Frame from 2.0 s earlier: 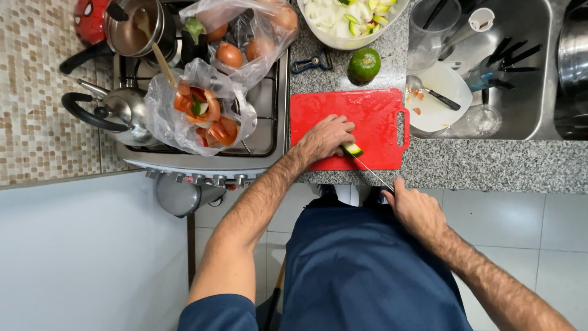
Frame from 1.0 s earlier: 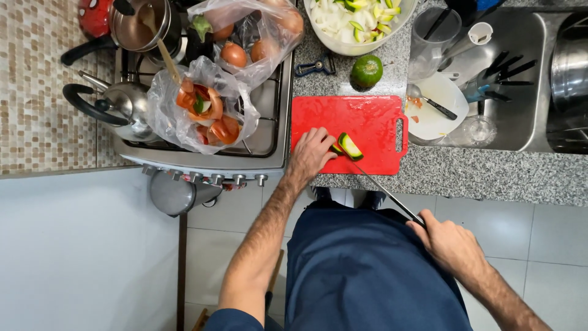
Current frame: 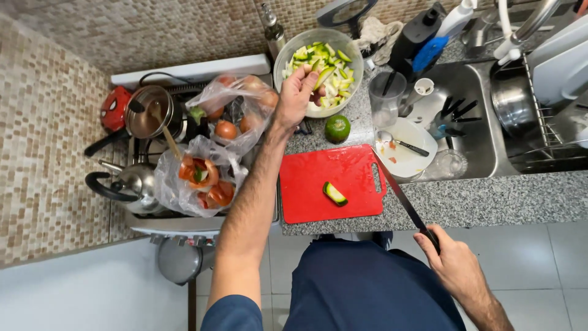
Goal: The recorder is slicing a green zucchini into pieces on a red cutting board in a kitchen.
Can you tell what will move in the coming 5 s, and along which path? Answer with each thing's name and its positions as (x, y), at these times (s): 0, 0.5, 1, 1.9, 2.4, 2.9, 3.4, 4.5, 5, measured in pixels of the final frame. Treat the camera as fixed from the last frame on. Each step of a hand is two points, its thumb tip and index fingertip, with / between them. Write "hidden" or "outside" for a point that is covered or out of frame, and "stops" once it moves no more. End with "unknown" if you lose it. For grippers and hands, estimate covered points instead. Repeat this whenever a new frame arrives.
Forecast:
black-handled kitchen knife: (406, 202) (415, 201) (395, 214) (367, 225) (365, 223) (363, 222) (361, 221) (364, 223) (353, 213)
left hand: (317, 75)/(323, 74) (315, 69)/(308, 49) (321, 160)/(329, 149) (330, 203)/(335, 195) (328, 202)/(334, 196) (329, 203)/(334, 195) (330, 201)/(335, 195) (343, 209)/(326, 181) (345, 210)/(332, 185)
right hand: (419, 239)/(425, 235) (427, 235)/(431, 238) (414, 247)/(419, 245) (380, 245)/(387, 242) (379, 243)/(386, 239) (376, 242)/(384, 238) (374, 239)/(385, 238) (374, 242)/(388, 242) (363, 233)/(377, 232)

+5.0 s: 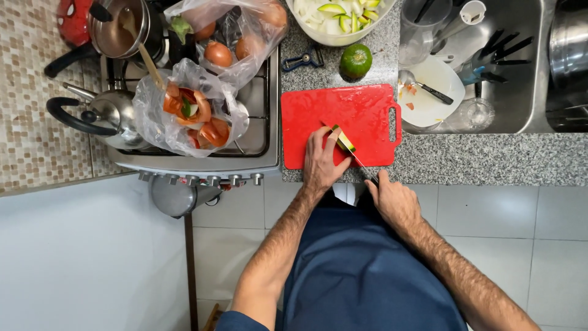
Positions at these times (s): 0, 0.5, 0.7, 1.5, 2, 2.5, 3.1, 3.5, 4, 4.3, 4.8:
black-handled kitchen knife: (358, 162) (362, 166) (362, 167) (362, 171) (376, 165) (368, 163) (359, 158) (366, 167) (379, 160) (379, 159) (384, 159)
zucchini wedge: (343, 140) (349, 145) (349, 146) (339, 141) (338, 137) (338, 137) (339, 136) (341, 139) (342, 139) (357, 137) (361, 140)
left hand: (350, 158)/(340, 129) (348, 164)/(357, 155) (345, 164)/(352, 154) (350, 170)/(336, 140) (346, 155)/(331, 125) (352, 151)/(333, 126) (349, 150)/(335, 127) (350, 150)/(333, 124) (350, 152)/(332, 121) (354, 146)/(355, 134) (361, 141)/(355, 133)
right hand: (368, 184)/(381, 183) (368, 184)/(383, 184) (368, 186)/(384, 187) (375, 196)/(385, 197) (387, 193)/(395, 192) (373, 184)/(385, 184) (368, 178)/(382, 179) (374, 186)/(389, 187) (391, 188)/(405, 183) (393, 186)/(407, 181) (395, 183)/(409, 182)

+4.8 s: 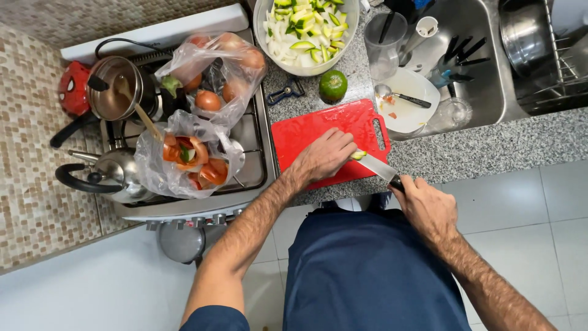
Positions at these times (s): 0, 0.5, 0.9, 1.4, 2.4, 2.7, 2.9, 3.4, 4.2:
black-handled kitchen knife: (380, 168) (408, 170) (391, 184) (368, 173) (358, 180) (368, 186) (383, 186) (362, 181) (354, 70)
zucchini wedge: (355, 154) (336, 154) (342, 155) (343, 155) (344, 150) (343, 149) (343, 148) (343, 146) (312, 34)
left hand: (355, 155)/(348, 149) (328, 174)/(337, 136) (335, 162)/(335, 146) (337, 167)/(332, 151) (341, 160)/(332, 149) (336, 151)/(325, 145) (340, 147)/(331, 141) (347, 161)/(340, 140) (322, 47)/(308, 20)
right hand: (395, 189)/(408, 186) (418, 199)/(435, 202) (399, 213)/(406, 221) (371, 201)/(376, 209) (369, 210)/(380, 216) (379, 219)/(387, 226) (396, 211)/(393, 228) (376, 202)/(371, 215) (368, 94)/(366, 113)

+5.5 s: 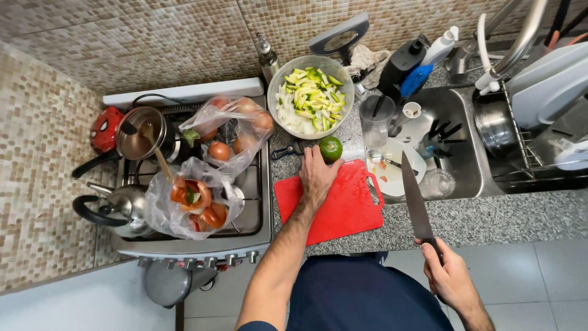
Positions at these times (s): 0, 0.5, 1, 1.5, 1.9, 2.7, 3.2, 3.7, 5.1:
black-handled kitchen knife: (418, 213) (373, 225) (348, 229) (346, 226) (343, 225) (337, 217) (343, 218) (379, 215) (342, 234)
round green zucchini: (330, 149) (323, 200) (321, 210) (320, 211) (321, 209) (321, 207) (313, 220) stops
left hand: (342, 161)/(320, 150) (331, 210)/(317, 188) (331, 219)/(314, 200) (333, 220)/(314, 198) (334, 219)/(312, 198) (334, 217)/(311, 197) (323, 229)/(303, 209) (318, 232)/(311, 205) (324, 231)/(308, 215)
right hand: (426, 248)/(415, 243) (391, 259)/(391, 250) (365, 252)/(371, 240) (363, 248)/(366, 242) (362, 248)/(366, 244) (348, 234)/(355, 232) (361, 239)/(368, 234) (393, 242)/(398, 234) (361, 255)/(369, 252)

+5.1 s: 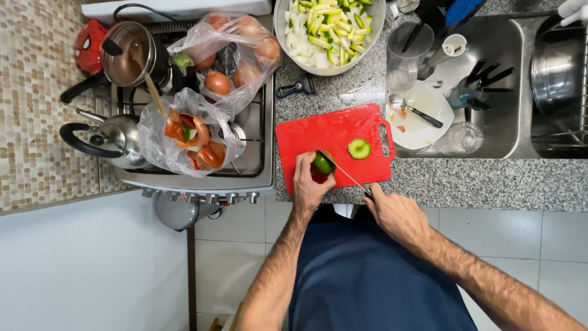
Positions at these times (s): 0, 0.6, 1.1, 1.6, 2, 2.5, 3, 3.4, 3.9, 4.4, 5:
black-handled kitchen knife: (351, 178) (345, 161) (415, 173) (450, 166) (420, 160) (418, 144) (408, 159) (399, 186) (386, 181) (375, 176) (351, 163)
round green zucchini: (322, 163) (324, 160) (310, 144) (310, 144) (310, 144) (310, 144) (310, 144) (331, 139) (338, 155) stops
zucchini end cap: (359, 149) (359, 149) (359, 149) (359, 149) (347, 167) (313, 163) (188, 121) stops
left hand: (332, 174)/(316, 155) (334, 172)/(317, 149) (335, 158)/(351, 137) (379, 139)/(387, 134) (352, 143)/(351, 143) (320, 156)/(327, 153) (228, 128)/(228, 121) (334, 152)/(333, 125) (339, 170)/(341, 129) (347, 168)/(326, 150) (345, 168)/(327, 153)
right hand: (368, 202)/(377, 200) (361, 185)/(369, 182) (418, 200)/(426, 202) (452, 198)/(464, 198) (426, 192)/(437, 189) (423, 175)/(431, 174) (412, 187)/(423, 183) (418, 223)/(426, 218) (408, 204)/(414, 199) (399, 203)/(409, 201) (370, 184)/(381, 181)

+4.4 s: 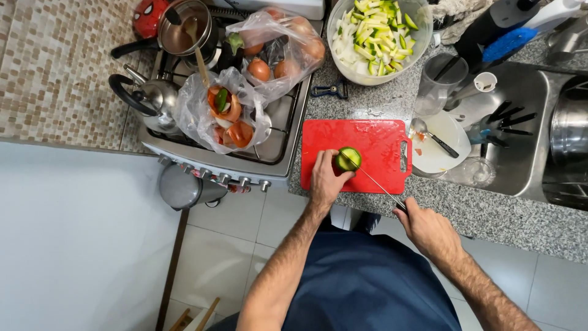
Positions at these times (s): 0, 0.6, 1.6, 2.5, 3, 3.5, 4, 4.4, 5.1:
black-handled kitchen knife: (379, 186) (358, 172) (356, 177) (352, 175) (362, 189) (363, 174) (362, 179) (359, 176) (350, 171)
round green zucchini: (347, 160) (346, 159) (333, 156) stops
left hand: (354, 175)/(339, 153) (352, 173)/(339, 156) (336, 168)/(329, 154) stops
right hand: (398, 214)/(408, 215) (373, 194)/(383, 195) (367, 201)/(375, 202) (362, 196)/(373, 201) (373, 213)/(382, 213) (378, 203)/(388, 207) (372, 199)/(385, 204) (370, 196)/(382, 201) (364, 196)/(375, 197)

